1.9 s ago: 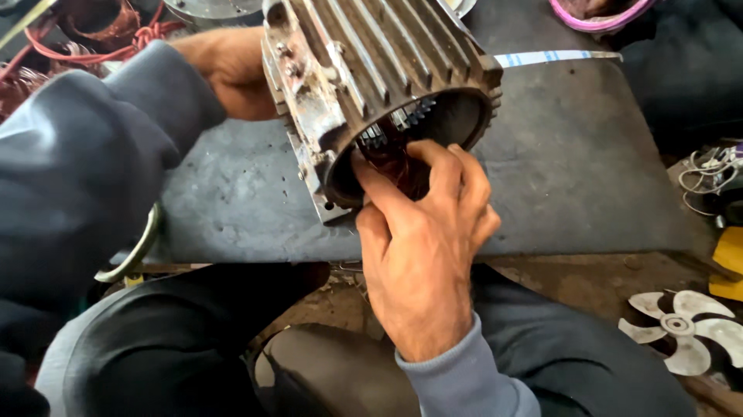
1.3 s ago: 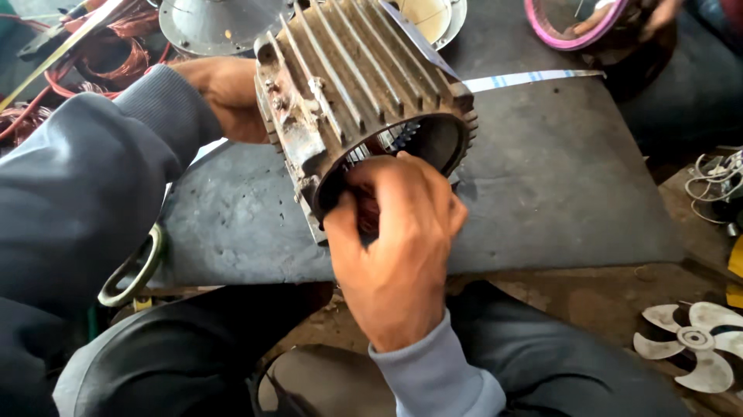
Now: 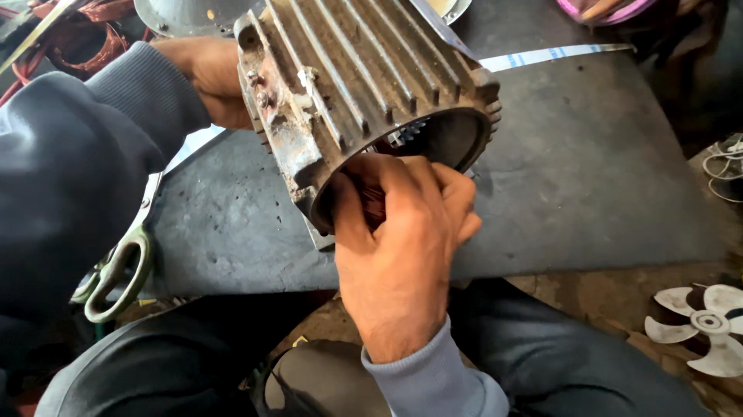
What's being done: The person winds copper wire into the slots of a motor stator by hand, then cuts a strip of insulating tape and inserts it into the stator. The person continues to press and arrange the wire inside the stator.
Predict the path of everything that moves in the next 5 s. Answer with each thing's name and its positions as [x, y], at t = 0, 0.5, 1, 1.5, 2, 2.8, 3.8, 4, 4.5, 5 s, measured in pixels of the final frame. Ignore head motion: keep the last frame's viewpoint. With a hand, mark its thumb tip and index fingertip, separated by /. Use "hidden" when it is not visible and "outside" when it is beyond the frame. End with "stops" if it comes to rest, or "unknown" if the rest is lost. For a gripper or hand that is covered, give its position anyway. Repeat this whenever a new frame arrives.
copper wire coil: [373, 203] [378, 204] [375, 205] [378, 205] [373, 200] [370, 191] [353, 202] [353, 194] [352, 174] [316, 223]
left hand: [308, 91]/[333, 102] [308, 93]/[336, 100] [310, 93]/[337, 101] [288, 87]/[330, 90] [296, 92]/[329, 98] [304, 95]/[332, 95] [308, 78]/[330, 86] [302, 53]/[319, 79] [298, 50]/[320, 71] [299, 47]/[325, 68]
right hand: [336, 185]/[350, 170] [341, 176]/[353, 184] [334, 180]/[344, 181] [341, 177]/[345, 170] [340, 175]/[346, 159] [345, 173]/[351, 161] [328, 192]/[326, 171] [331, 197]/[331, 170] [331, 210]/[333, 188] [567, 332]/[553, 223]

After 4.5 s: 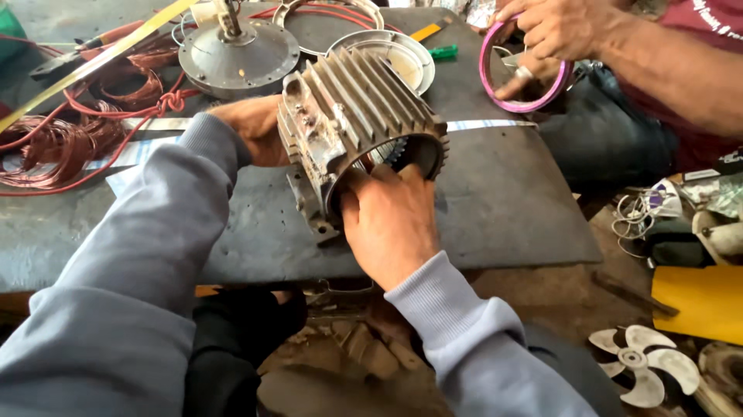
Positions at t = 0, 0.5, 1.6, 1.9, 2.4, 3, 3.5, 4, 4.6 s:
copper wire coil: [362, 170] [350, 183] [350, 183] [350, 183] hidden hidden hidden hidden hidden
left hand: [318, 101]/[331, 116] [319, 99]/[335, 115] [323, 95]/[345, 115] [323, 90]/[341, 107] [324, 91]/[342, 111] [314, 113]/[341, 120] [319, 117]/[339, 128] [302, 117]/[327, 129] [298, 119]/[325, 127]
right hand: [346, 195]/[346, 183] [485, 236]/[479, 191] [474, 200]/[506, 134] [464, 200]/[488, 118] [346, 191]/[356, 175] [343, 175]/[345, 147] [355, 176]/[351, 160] [352, 175]/[350, 160] [344, 175]/[346, 152]

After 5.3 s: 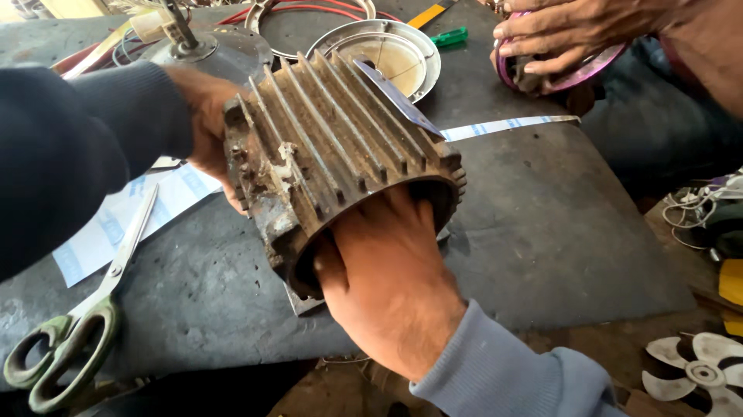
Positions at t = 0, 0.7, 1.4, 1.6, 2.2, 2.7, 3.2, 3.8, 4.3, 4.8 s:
copper wire coil: hidden hidden [351, 312] [344, 286] hidden hidden [348, 296] [346, 294] [357, 290] [354, 312]
left hand: [285, 147]/[301, 162] [289, 156]/[306, 165] [286, 149]/[301, 162] [284, 149]/[303, 167] [277, 141]/[301, 159] [270, 172]/[295, 171] [270, 174]/[298, 175] [281, 168]/[307, 177] [283, 166]/[316, 174] [282, 170]/[312, 172]
right hand: [322, 255]/[322, 217] [326, 277]/[317, 232] [320, 296]/[319, 283] [317, 293]/[325, 259] [318, 273]/[310, 260] [323, 278]/[314, 252] [310, 275]/[311, 260] [313, 269]/[324, 274] [316, 269]/[324, 272] [320, 288]/[315, 266]

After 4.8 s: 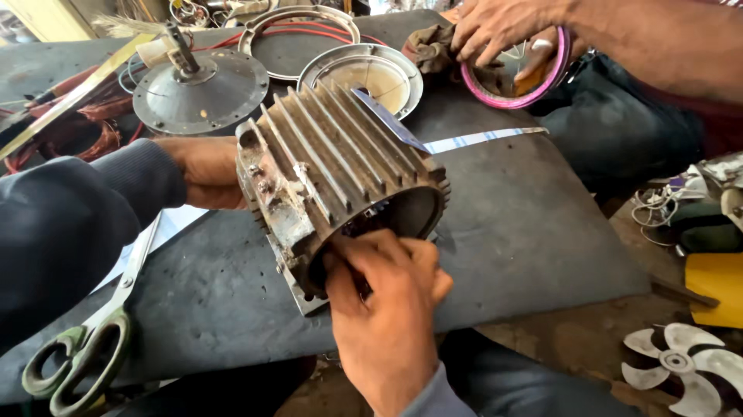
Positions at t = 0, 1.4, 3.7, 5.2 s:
copper wire coil: [361, 281] [313, 271] hidden hidden
green-handled scissors: [113, 307] [21, 308] [215, 331] hidden
long white and blue insulating strip: [174, 224] [174, 224] [143, 182] [134, 185]
left hand: [287, 172]/[312, 173] [61, 275]/outside outside/[25, 267] [1, 277]/[28, 264]
right hand: [331, 265]/[325, 248] outside/[69, 347] [249, 366]/[245, 372] unknown

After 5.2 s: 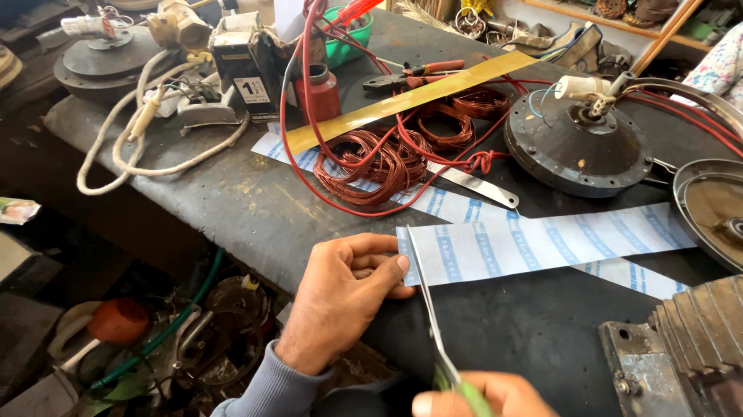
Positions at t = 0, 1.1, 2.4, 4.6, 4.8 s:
green-handled scissors: hidden [472, 303] [443, 250] [509, 381] [529, 340]
long white and blue insulating strip: [546, 241] [561, 257] stops
small blue and white insulation piece: hidden [395, 255] [565, 349] [482, 320] [481, 315]
left hand: [405, 259]/[403, 247] [394, 258]/[394, 252] [580, 376]/[585, 330] [527, 324]/[523, 304] [526, 320]/[520, 295]

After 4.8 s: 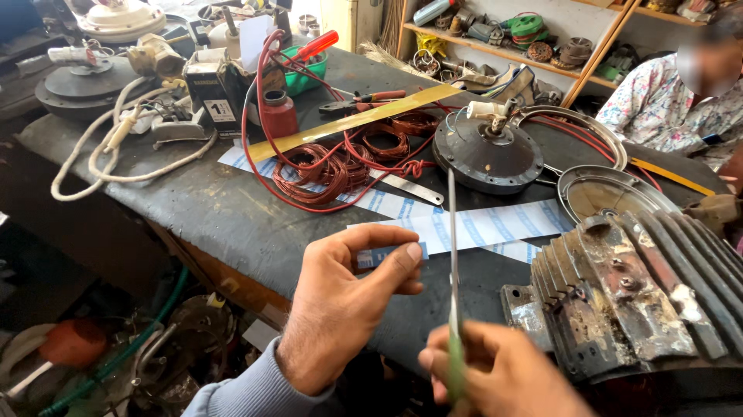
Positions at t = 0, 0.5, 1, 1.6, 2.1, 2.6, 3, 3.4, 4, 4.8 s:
green-handled scissors: [454, 307] [429, 247] stops
small blue and white insulation piece: [389, 255] [441, 308] [560, 406] [569, 399] [552, 396] [552, 399] [549, 393] outside outside [692, 405]
left hand: [416, 252]/[418, 242] [470, 320]/[475, 293] [530, 413]/[555, 367] [538, 416]/[561, 371] [519, 415]/[540, 371] [521, 416]/[541, 374] outside/[542, 360] outside/[575, 414] outside [561, 222]/[556, 228]
right hand: [427, 357]/[433, 362] [484, 328]/[474, 326] outside/[538, 400] [586, 412]/[590, 394] outside/[569, 392] outside/[570, 399] [567, 415]/[578, 397] outside outside [670, 379]/[683, 375]

